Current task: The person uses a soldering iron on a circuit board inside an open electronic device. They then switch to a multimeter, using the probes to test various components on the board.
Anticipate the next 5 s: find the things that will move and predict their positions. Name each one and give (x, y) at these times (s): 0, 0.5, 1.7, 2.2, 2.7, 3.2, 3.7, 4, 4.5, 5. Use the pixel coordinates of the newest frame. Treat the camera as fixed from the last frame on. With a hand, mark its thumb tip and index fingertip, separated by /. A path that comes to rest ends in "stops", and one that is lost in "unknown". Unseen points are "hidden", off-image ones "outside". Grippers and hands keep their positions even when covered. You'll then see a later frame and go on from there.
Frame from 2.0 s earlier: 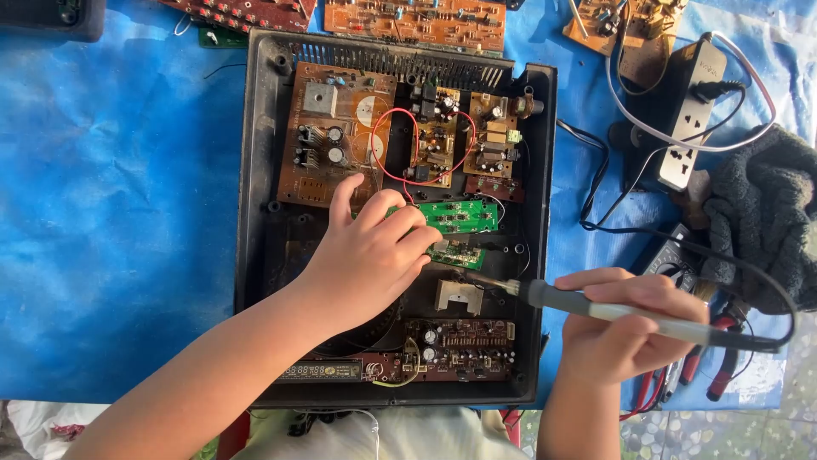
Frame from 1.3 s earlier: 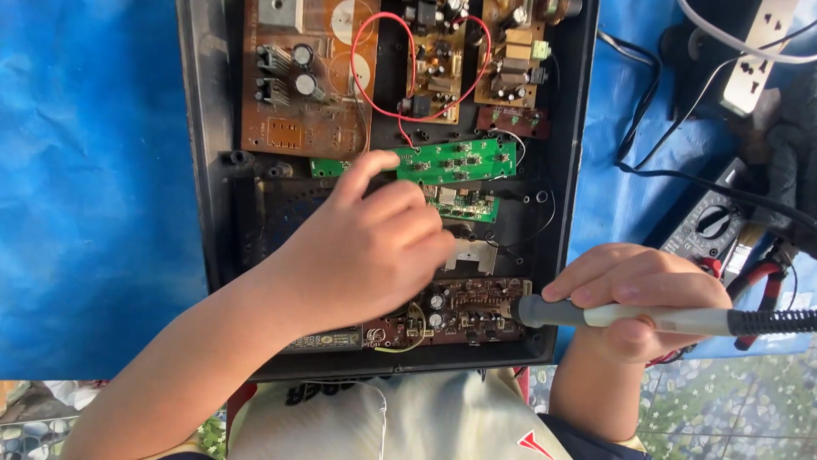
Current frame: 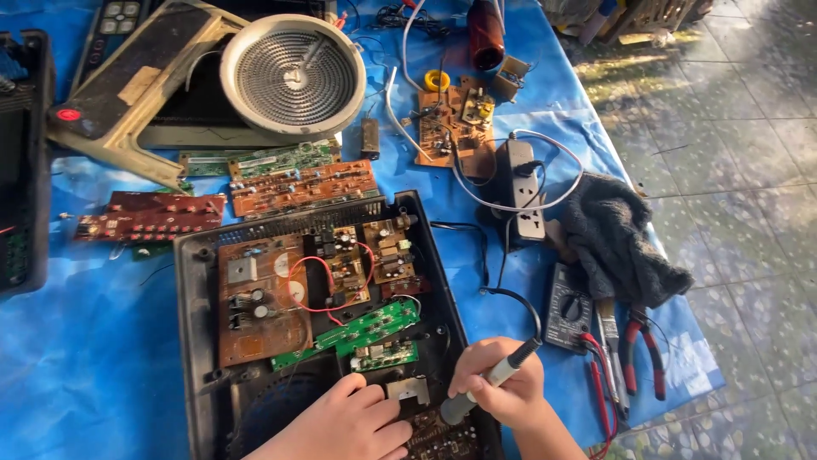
grey and white soldering iron: (489, 379) (497, 371) (497, 371) (489, 372) (497, 363) (500, 364) (511, 362) stops
left hand: (413, 444)/(401, 434) (404, 428)/(387, 432) outside/(389, 431) (395, 452)/(385, 428) (390, 432)/(374, 430) stops
right hand: (465, 370)/(458, 379) (468, 357)/(467, 370) (480, 358)/(475, 372) (472, 360)/(472, 372) (483, 349)/(477, 360) (486, 350)/(482, 360) (498, 343)/(496, 352) (503, 342)/(499, 351) stops

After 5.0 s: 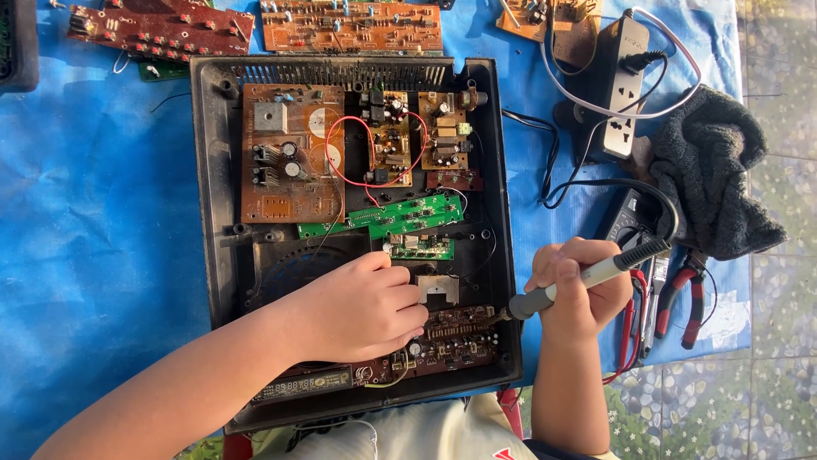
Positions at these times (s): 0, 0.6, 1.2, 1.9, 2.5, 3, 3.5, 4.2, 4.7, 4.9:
grey and white soldering iron: (577, 281) (583, 286) (574, 283) (581, 296) (582, 308) (576, 311) (578, 311) (553, 317) (534, 321) (535, 324)
right hand: (569, 254)/(561, 265) (573, 262)/(565, 271) (559, 263)/(552, 269) (564, 281)/(557, 287) (563, 305)/(551, 305) (559, 316)/(546, 312) (561, 321)/(548, 315) (551, 355)/(528, 321) (530, 366)/(507, 324) (529, 367)/(509, 327)

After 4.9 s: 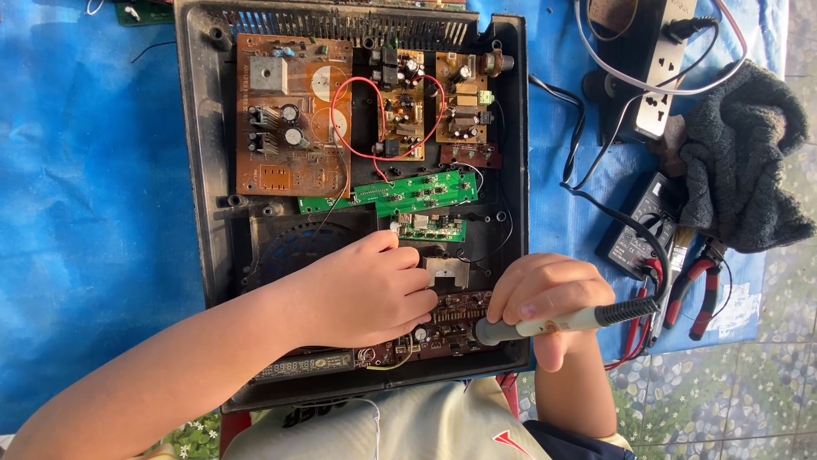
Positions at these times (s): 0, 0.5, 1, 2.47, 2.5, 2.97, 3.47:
grey and white soldering iron: (555, 322) (575, 343) (474, 350) (757, 282) (762, 289) (604, 246) (580, 219)
left hand: (429, 312)/(406, 302) (418, 308)/(404, 302) (396, 314)/(399, 302) (437, 302)/(413, 309) (440, 307)/(415, 317) (285, 346)/(290, 314) (162, 296)/(177, 289)
right hand: (545, 367)/(525, 323) (602, 398)/(583, 352) (467, 379)/(459, 377) (792, 325)/(803, 315) (785, 329)/(805, 320) (605, 295)/(591, 279) (602, 309)/(581, 264)

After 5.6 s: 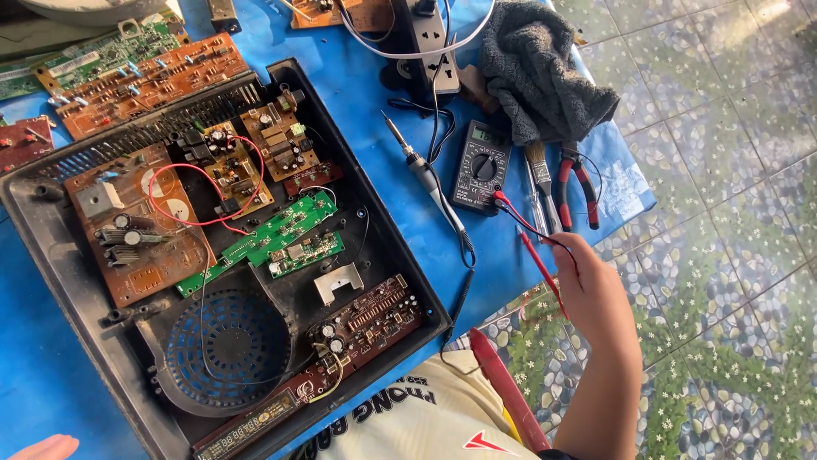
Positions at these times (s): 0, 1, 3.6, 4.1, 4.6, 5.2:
red multimeter probe: (541, 268) (528, 267) hidden hidden hidden outside
black multimeter probe: (460, 302) (459, 291) hidden hidden hidden (299, 348)
left hand: outside (442, 333)/(444, 336) unknown
right hand: (557, 250)/(546, 244) (496, 265)/(513, 231) (521, 245)/(523, 240) (513, 248)/(512, 248) (486, 269)/(491, 289) (336, 350)/(330, 338)

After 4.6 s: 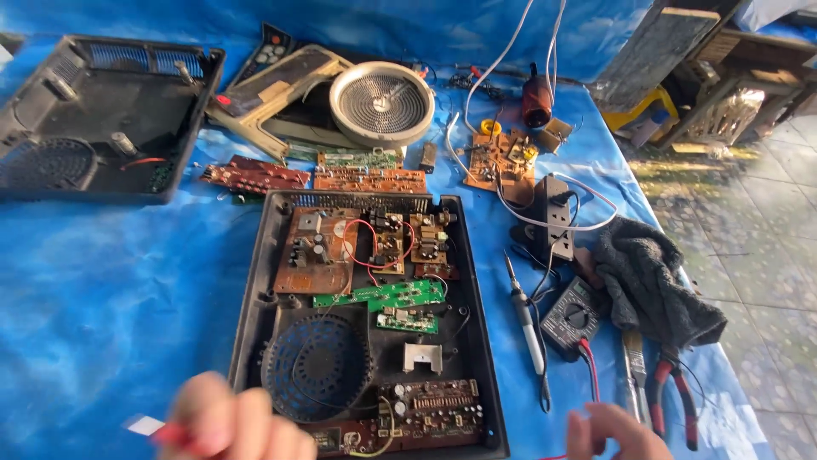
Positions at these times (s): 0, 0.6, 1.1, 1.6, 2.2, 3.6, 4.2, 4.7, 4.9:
red multimeter probe: hidden (369, 364) (455, 296) (460, 284) (466, 270) (466, 276) (457, 285) (451, 287) (450, 286)
black multimeter probe: hidden (370, 395) (431, 318) (405, 298) (370, 271) (391, 284) stops
right hand: (565, 407)/(565, 435) (414, 397)/(411, 387) (449, 342)/(466, 318) (446, 345)/(429, 317) (467, 280)/(460, 262) (480, 272)/(466, 273) (470, 281)/(456, 282) (460, 283)/(448, 281) (459, 284)/(446, 282)

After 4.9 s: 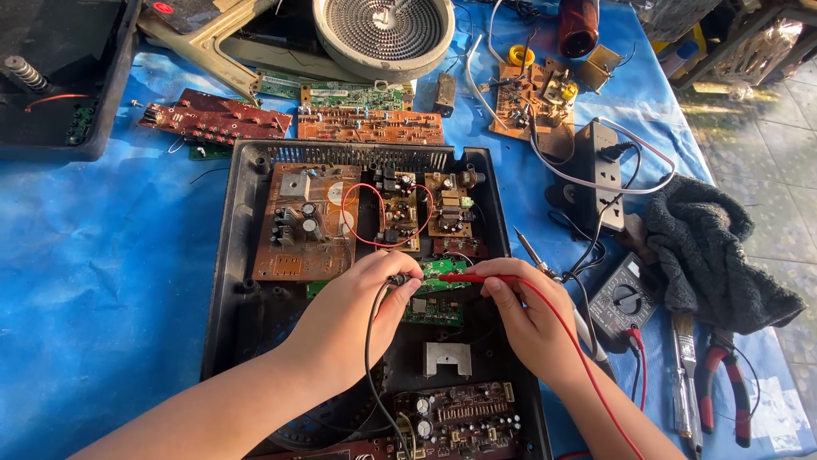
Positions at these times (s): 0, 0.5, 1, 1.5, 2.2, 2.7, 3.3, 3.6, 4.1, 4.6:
red multimeter probe: (479, 277) (477, 278) (476, 279) (491, 271) (536, 167) (521, 169) (498, 170) (491, 169) stops
black multimeter probe: (401, 279) (401, 282) (400, 283) (401, 282) (445, 299) (446, 180) (425, 191) (426, 185) (425, 174) (426, 172)
left hand: (413, 287)/(418, 283) (415, 292)/(420, 284) (415, 291)/(418, 284) (414, 290)/(419, 281) (451, 297)/(462, 299) (427, 179)/(462, 172) (409, 189)/(442, 181) (407, 186)/(444, 172) (412, 180)/(439, 164) (421, 176)/(436, 165)
right hand: (492, 276)/(474, 271) (493, 276)/(476, 271) (491, 276)/(473, 270) (515, 272)/(499, 265) (565, 169)/(545, 162) (553, 157)/(530, 152) (513, 163)/(494, 156) (506, 163)/(489, 158) (495, 166)/(480, 158) (497, 169)/(481, 161)

